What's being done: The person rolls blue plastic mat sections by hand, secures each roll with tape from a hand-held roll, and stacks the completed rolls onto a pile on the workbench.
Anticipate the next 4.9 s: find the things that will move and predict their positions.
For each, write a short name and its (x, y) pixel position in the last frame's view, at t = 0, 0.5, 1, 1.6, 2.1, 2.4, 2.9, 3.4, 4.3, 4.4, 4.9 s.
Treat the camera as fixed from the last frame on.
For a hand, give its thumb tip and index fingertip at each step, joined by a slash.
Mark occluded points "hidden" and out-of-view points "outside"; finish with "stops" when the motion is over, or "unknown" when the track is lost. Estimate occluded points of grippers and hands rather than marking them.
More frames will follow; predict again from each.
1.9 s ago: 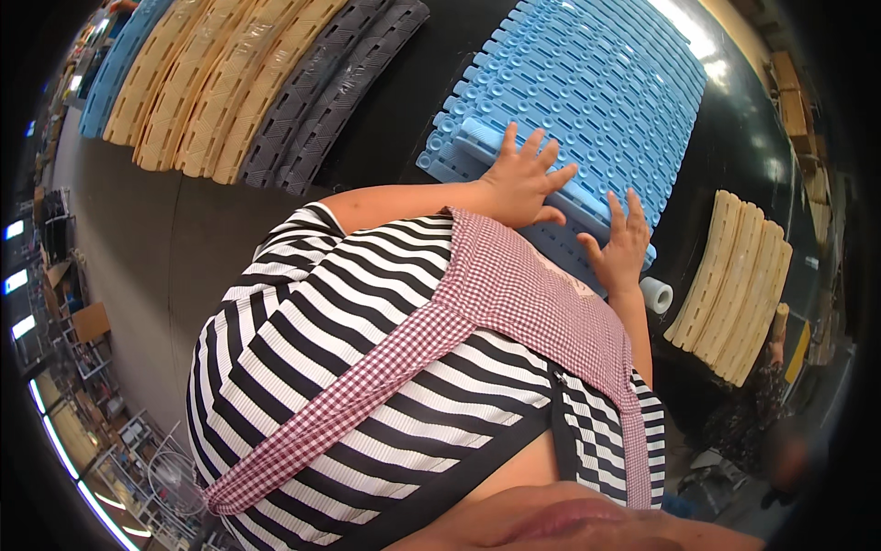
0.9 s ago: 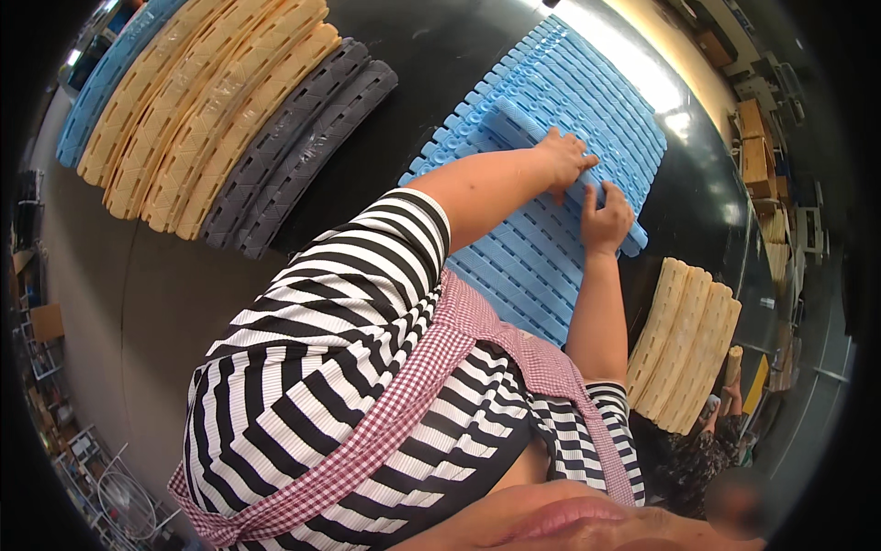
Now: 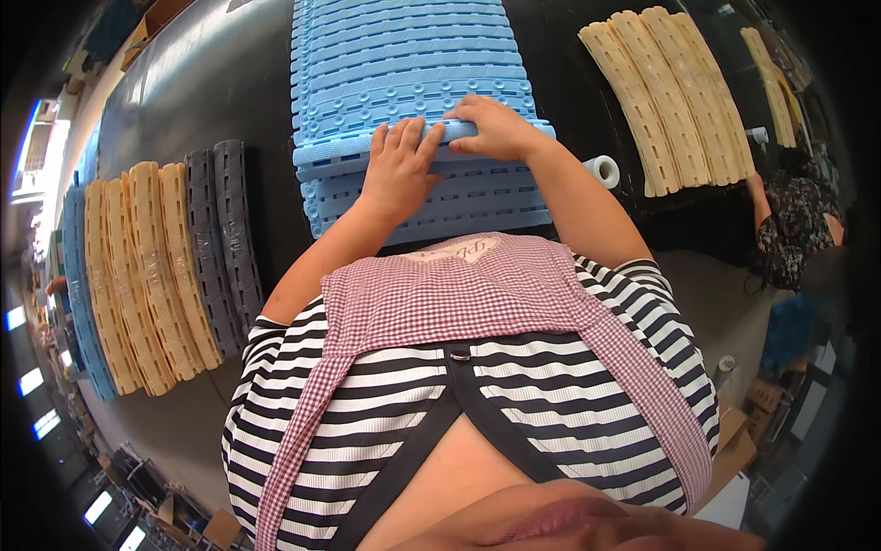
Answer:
blue plastic mat (taped roll): (434, 135) (424, 133) (420, 129) (412, 135) (425, 156) (416, 129) (411, 79) (402, 48) (400, 87) (400, 84) (402, 35)
roll of clear tape: (602, 172) (596, 173) (550, 116) (426, 140) (430, 212) (420, 102) (420, 129) (404, 15) (415, 93) (415, 78) (401, 26)
left hand: (432, 172)/(439, 123) (430, 153)/(439, 109) (433, 154)/(435, 103) (430, 116)/(428, 107) (408, 140)/(398, 123) (394, 158)/(393, 118) (402, 116)/(391, 73) (391, 73)/(395, 42) (371, 60)/(369, 58) (372, 65)/(373, 61) (393, 50)/(386, 17)
right hand: (454, 146)/(446, 115) (603, 167)/(593, 143) (550, 104)/(532, 93) (414, 135)/(417, 99) (424, 191)/(432, 124) (420, 97)/(416, 84) (424, 118)/(418, 96) (413, 14)/(408, 20) (414, 95)/(411, 76) (414, 80)/(410, 67) (405, 27)/(399, 20)

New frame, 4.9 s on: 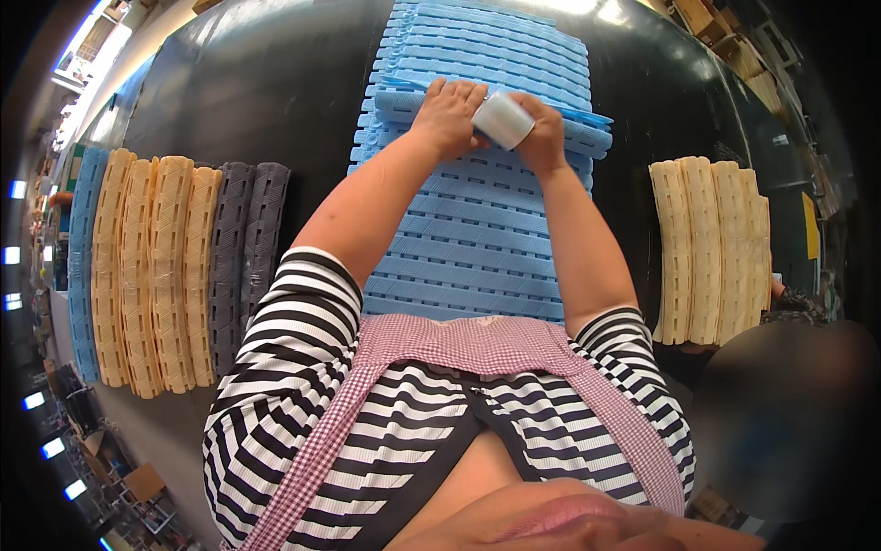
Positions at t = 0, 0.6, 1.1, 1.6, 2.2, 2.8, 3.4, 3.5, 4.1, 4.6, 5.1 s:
blue plastic mat (taped roll): (493, 117) (492, 96) (289, 154) (45, 336) (297, 280) (296, 277) (271, 244) (274, 242) (269, 258) stops
blue plastic mat: (475, 220) (475, 220) (475, 220) (475, 220) (475, 220) (475, 220) (475, 220) (475, 220) (475, 220) (479, 179) (488, 212)
roll of clear tape: (502, 120) (555, 272) (626, 297) (632, 283) (639, 300) hidden hidden hidden (632, 321) stops
left hand: (477, 126)/(483, 88) (484, 111)/(491, 79) (316, 167)/(278, 120) unknown
right hand: (501, 113)/(497, 101) (556, 269)/(543, 240) (631, 297)/(627, 289) (638, 279)/(631, 273) (648, 294)/(645, 294) (302, 226)/(333, 208) (265, 209)/(287, 181) (264, 213)/(288, 187) (538, 298)/(540, 269) (541, 327)/(555, 287) (553, 332)/(554, 327)

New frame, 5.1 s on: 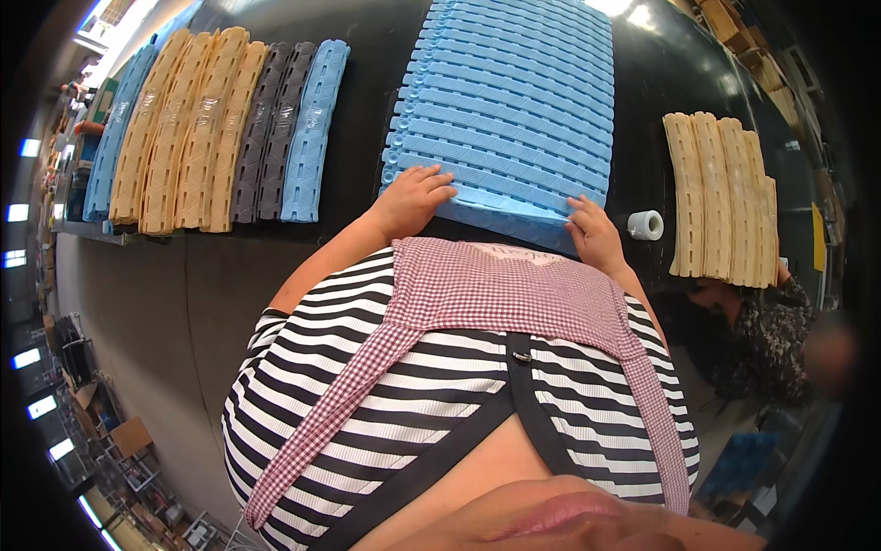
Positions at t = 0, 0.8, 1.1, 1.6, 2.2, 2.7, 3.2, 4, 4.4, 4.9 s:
blue plastic mat: (509, 103) (547, 81) (583, 62) (509, 76) (501, 118) (500, 130) (494, 127) (495, 125) (498, 107) (498, 80)

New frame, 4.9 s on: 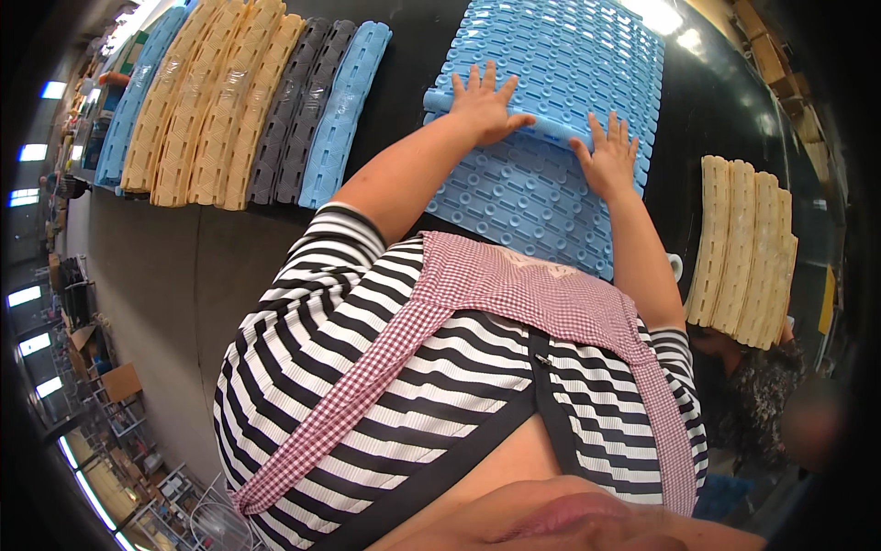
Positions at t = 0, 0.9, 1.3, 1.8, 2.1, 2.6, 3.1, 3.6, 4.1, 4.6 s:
blue plastic mat: (551, 96) (567, 74) (537, 150) (542, 104) (539, 91) (549, 116) (560, 136) (555, 135) (552, 122) (548, 121)
left hand: (530, 123)/(514, 77) (511, 98)/(525, 72) (502, 215)/(516, 187) (560, 139)/(553, 103) (556, 130)/(559, 123) (465, 141)/(460, 121) (447, 143)/(440, 126) (446, 150)/(440, 132) (531, 189)/(562, 169) (532, 191)/(564, 169)
right hand: (571, 145)/(594, 114) (573, 113)/(584, 103) (563, 239)/(577, 210) (585, 162)/(597, 132) (568, 164)/(576, 131) (621, 187)/(630, 179) (642, 218)/(644, 206) (629, 214)/(630, 205) (631, 170)/(630, 152) (616, 150)/(617, 138)

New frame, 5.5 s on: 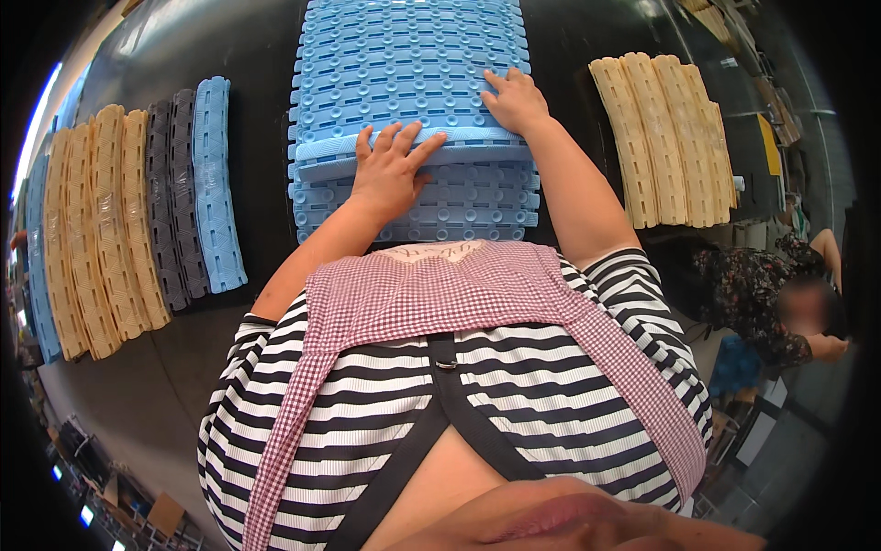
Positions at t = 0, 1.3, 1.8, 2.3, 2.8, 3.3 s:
blue plastic mat: (410, 103) (416, 93) (541, 109) (692, 146) (666, 155) (667, 162)
left hand: (421, 176)/(445, 139) (417, 164)/(431, 124) (529, 203)/(565, 165) (503, 168)/(519, 154) (475, 172)/(488, 166) (475, 172)/(488, 166)
right hand: (485, 95)/(489, 74) (510, 79)/(509, 77) (593, 138)/(587, 132) (757, 163)/(754, 135) (726, 205)/(741, 220) (717, 170)/(714, 158)

